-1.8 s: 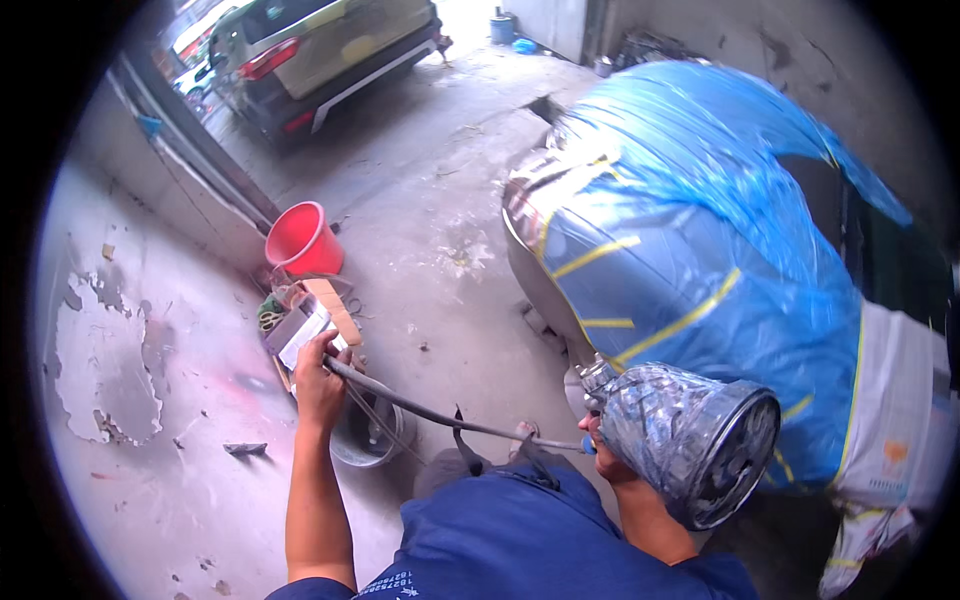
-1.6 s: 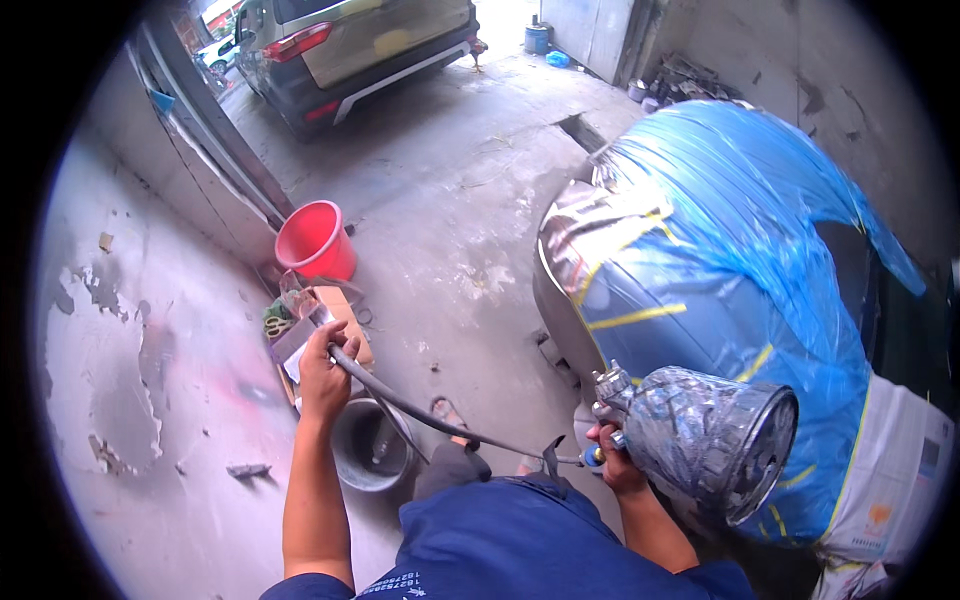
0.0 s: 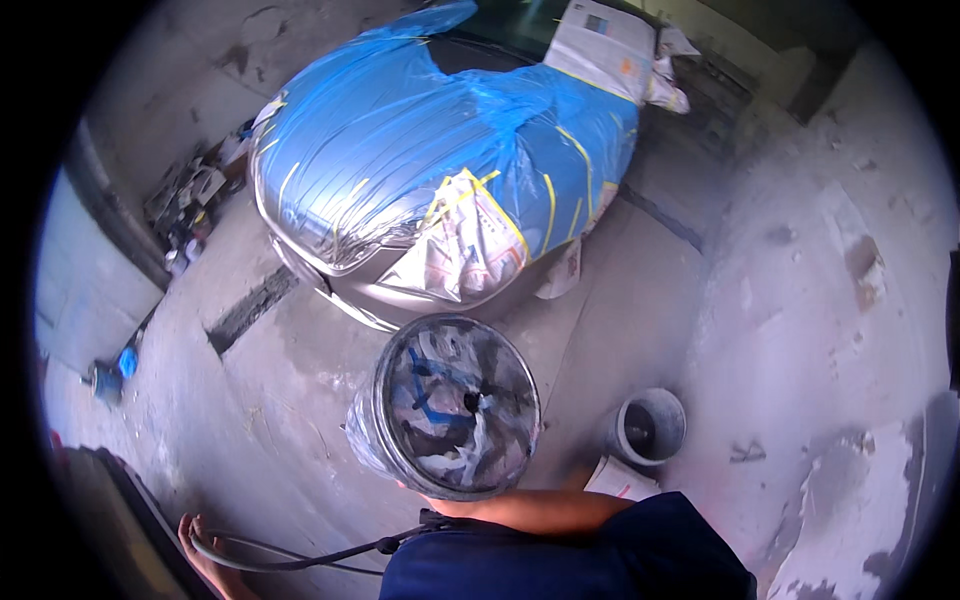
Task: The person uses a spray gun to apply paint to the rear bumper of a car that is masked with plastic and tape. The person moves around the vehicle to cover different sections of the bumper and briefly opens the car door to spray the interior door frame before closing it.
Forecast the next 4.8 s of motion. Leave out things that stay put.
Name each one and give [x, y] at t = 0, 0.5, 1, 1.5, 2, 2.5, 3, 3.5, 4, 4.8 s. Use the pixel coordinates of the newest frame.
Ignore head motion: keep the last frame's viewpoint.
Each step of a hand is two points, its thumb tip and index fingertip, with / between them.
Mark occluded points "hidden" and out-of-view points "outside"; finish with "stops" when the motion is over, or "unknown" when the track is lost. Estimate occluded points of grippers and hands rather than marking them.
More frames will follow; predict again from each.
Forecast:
paint spray gun with cup: [439, 415] [380, 450] [409, 579] [331, 457] [188, 230] [136, 153] [138, 148] [115, 178] [75, 253] [67, 227]
gray air hose: [278, 567] [234, 555] [210, 559] [191, 561] [209, 544] [175, 488] [110, 281] [106, 254] [87, 300] [137, 250]
left hand: [193, 524]/[185, 513] [166, 500]/[163, 489] [169, 491]/[169, 479] [145, 492]/[146, 487] [166, 502]/[167, 502] [154, 458]/[151, 461] [138, 356]/[145, 357] [137, 371]/[143, 370] [138, 352]/[146, 350] [127, 242]/[125, 253]
right hand: [408, 488]/[400, 475] [341, 517]/[341, 513] [341, 588]/[347, 570] [279, 474]/[290, 459] [176, 283]/[191, 264] [133, 190]/[143, 177] [129, 178]/[134, 172] [108, 206]/[108, 203] [80, 267]/[80, 275] [79, 224]/[78, 237]

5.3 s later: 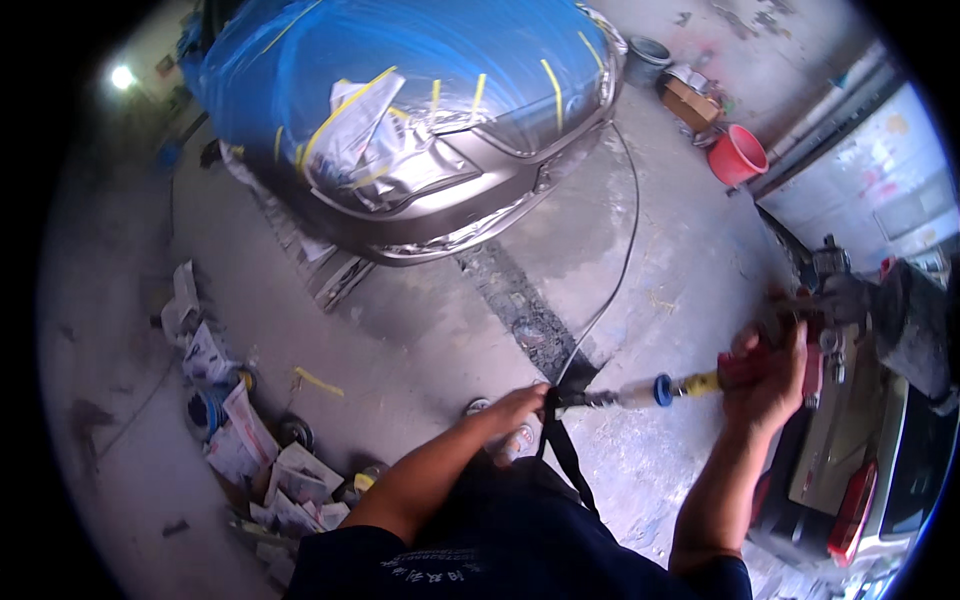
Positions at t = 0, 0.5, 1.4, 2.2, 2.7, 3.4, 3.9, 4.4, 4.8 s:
paint spray gun with cup: [858, 315] [642, 252] [335, 225] [269, 317] [244, 336] [248, 293] [246, 297] [266, 275] [298, 303]
gray air hose: [585, 333] [419, 370] [294, 348] [234, 367] [237, 305] [240, 290] stops
left hand: [543, 402]/[557, 395] [400, 450]/[390, 423] [267, 399]/[268, 393] [223, 356]/[229, 351] [207, 345]/[212, 342] [196, 335]/[201, 333] [205, 341]/[209, 339] [205, 335]/[210, 332] [225, 340]/[230, 336]
right hand: [804, 330]/[797, 290] [521, 299]/[539, 251] [293, 272]/[318, 248] [236, 328]/[243, 325] [216, 337]/[225, 332] [219, 295]/[220, 295] [220, 300]/[226, 293] [241, 278]/[245, 280] [286, 307]/[292, 305]

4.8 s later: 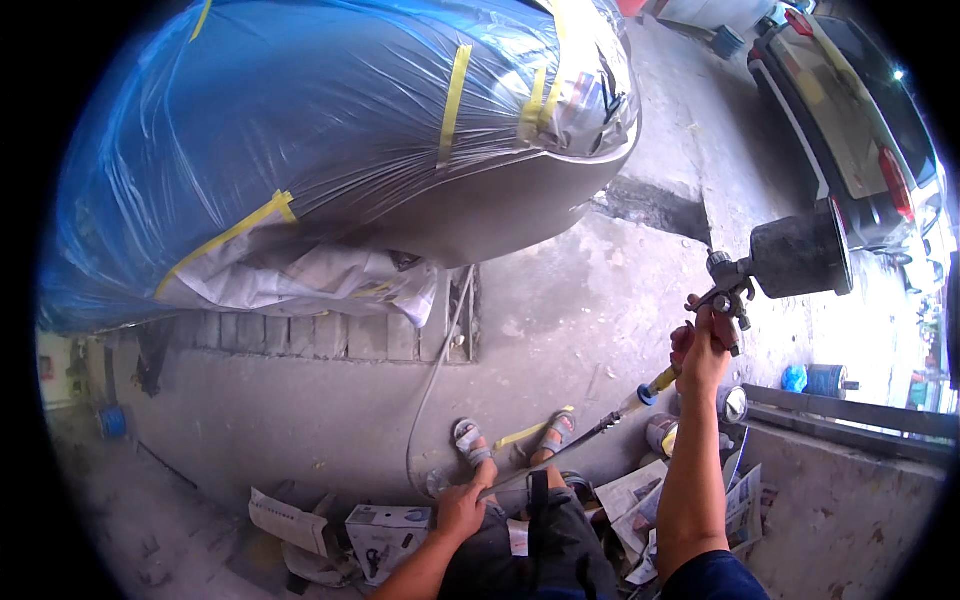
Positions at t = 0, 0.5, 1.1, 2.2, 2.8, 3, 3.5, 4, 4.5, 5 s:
paint spray gun with cup: [762, 270] [667, 217] [799, 172] [700, 294] [568, 357] [662, 316] [487, 393] [624, 306] [560, 334] [517, 323]
gray air hose: [414, 427] [422, 434] [493, 421] [457, 428] [457, 435] [452, 439] [472, 497] [448, 436] [439, 423] [445, 408]
left hand: [485, 500]/[483, 488] [486, 534]/[487, 519] [543, 497]/[538, 489] [519, 516]/[517, 500] [516, 519]/[513, 503] [519, 519]/[517, 504] [518, 518]/[516, 502] [512, 519]/[512, 501] [503, 519]/[501, 502] [500, 489]/[497, 470]
right hand: [702, 311]/[691, 306] [629, 349]/[606, 351] [777, 210]/[768, 212] [649, 311]/[645, 311] [537, 365]/[533, 364] [604, 329]/[601, 326] [502, 373]/[501, 355] [581, 331]/[581, 329] [524, 355]/[531, 343] [504, 349]/[507, 341]

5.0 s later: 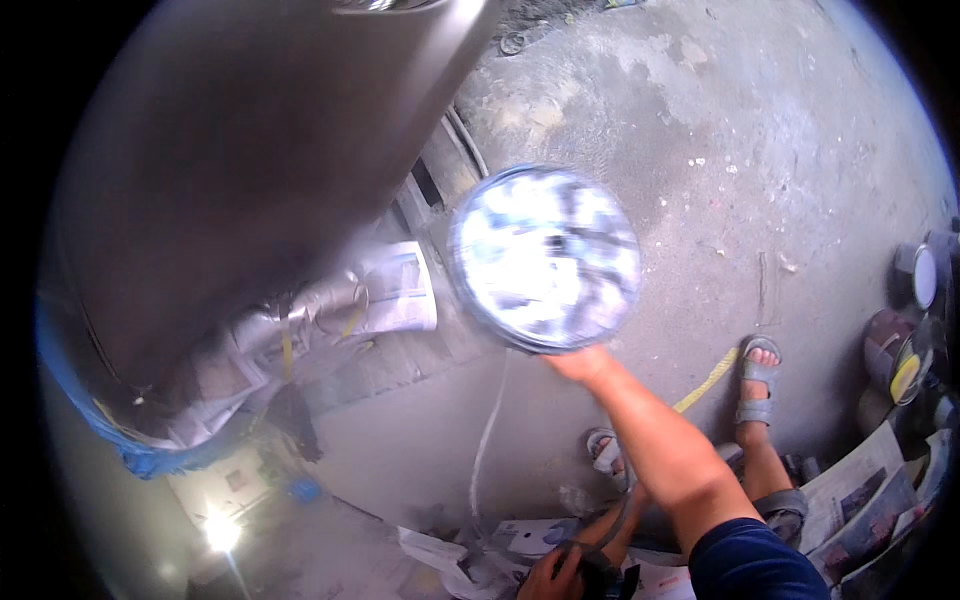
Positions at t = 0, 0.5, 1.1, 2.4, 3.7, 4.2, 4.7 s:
paint spray gun with cup: [540, 267] [710, 96] [675, 24] hidden outside outside outside
gray air hose: [480, 457] [476, 435] [537, 424] [842, 283] [885, 239] [844, 283] [776, 349]
left hand: [585, 572]/[580, 544] [587, 553]/[589, 520] [630, 596]/[626, 582] [741, 416]/[704, 422] [925, 323]/[907, 338] [882, 384]/[861, 394] [932, 435]/[921, 440]
right hand: [532, 334]/[535, 312] [650, 157]/[646, 153] [701, 115]/[708, 136] unknown

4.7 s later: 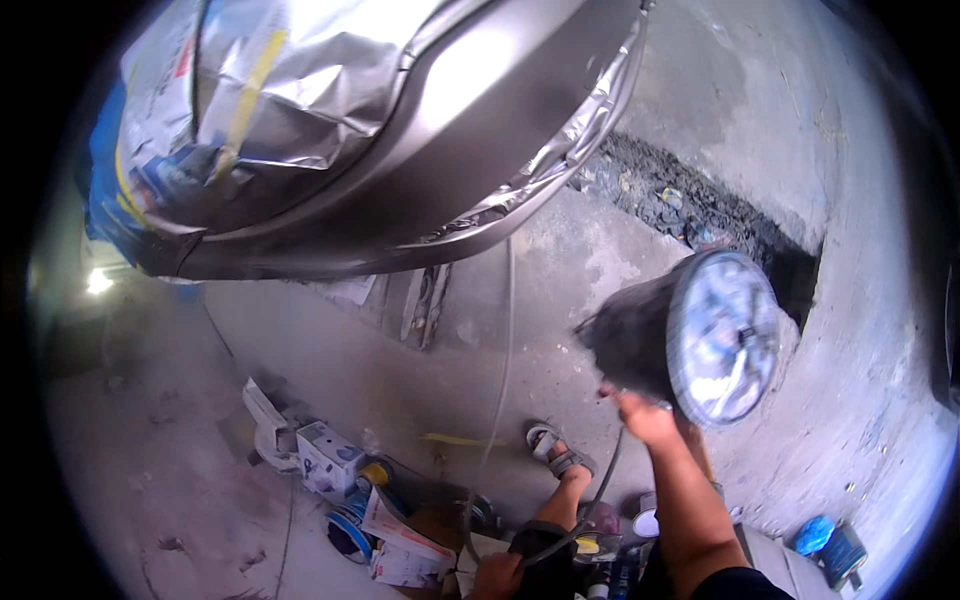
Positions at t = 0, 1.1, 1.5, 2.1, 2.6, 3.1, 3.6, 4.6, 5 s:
paint spray gun with cup: [660, 345] [784, 135] [794, 62] [704, 400] [596, 449] [905, 220] [693, 155] hidden hidden
gray air hose: [483, 465] [523, 393] [557, 414] [500, 469] [514, 479] [502, 495] [476, 500] [566, 504] [577, 498]
left hand: [523, 567]/[518, 563] [613, 522]/[602, 527] [659, 511]/[645, 509] [594, 573]/[585, 565] [593, 584]/[582, 583] [568, 587]/[563, 585] [524, 576]/[525, 571] [621, 590]/[619, 581] [634, 590]/[627, 589]
right hand: [610, 394]/[615, 383] [735, 163]/[724, 179] [758, 98]/[754, 113] [691, 389]/[683, 389] [585, 415]/[579, 412] [807, 302]/[795, 287] [659, 461]/[683, 471] unknown

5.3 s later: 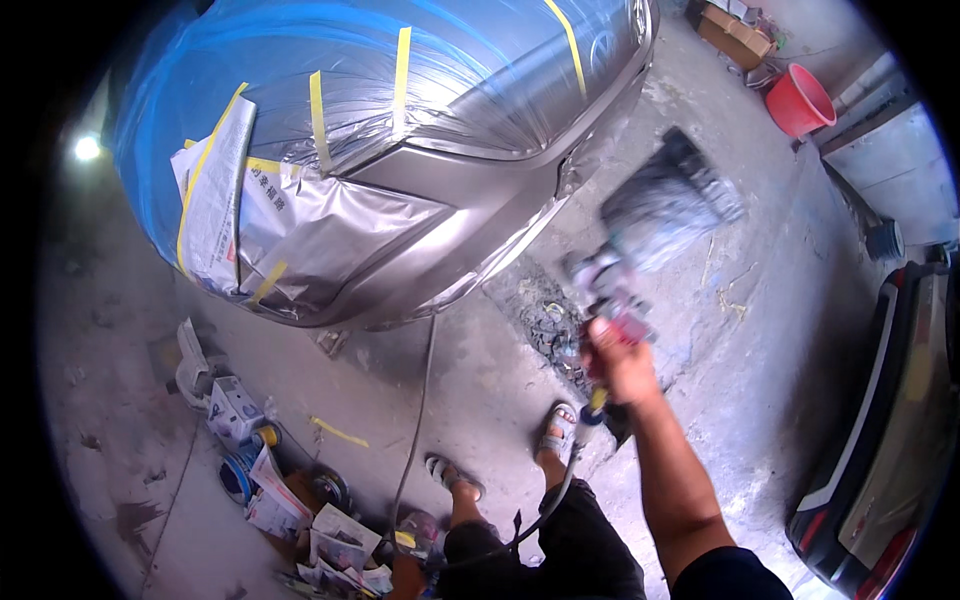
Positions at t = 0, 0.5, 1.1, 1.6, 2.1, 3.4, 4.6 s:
paint spray gun with cup: [638, 247] [675, 204] [685, 246] [608, 175] [691, 163] [718, 63] [745, 148]
gray air hose: [399, 495] [420, 481] [416, 492] [400, 503] [407, 488] [677, 452] [698, 395]
left hand: [427, 571]/[421, 569] [447, 562]/[441, 558] [440, 575]/[436, 570] [432, 573]/[430, 569] [439, 534]/[435, 532] [636, 507]/[625, 514] [694, 430]/[682, 434]
right hand: [598, 321]/[591, 335] [636, 283]/[635, 305] [624, 329]/[614, 340] [534, 302]/[529, 325] [638, 300]/[612, 306] [734, 119]/[735, 134] [721, 191]/[715, 190]

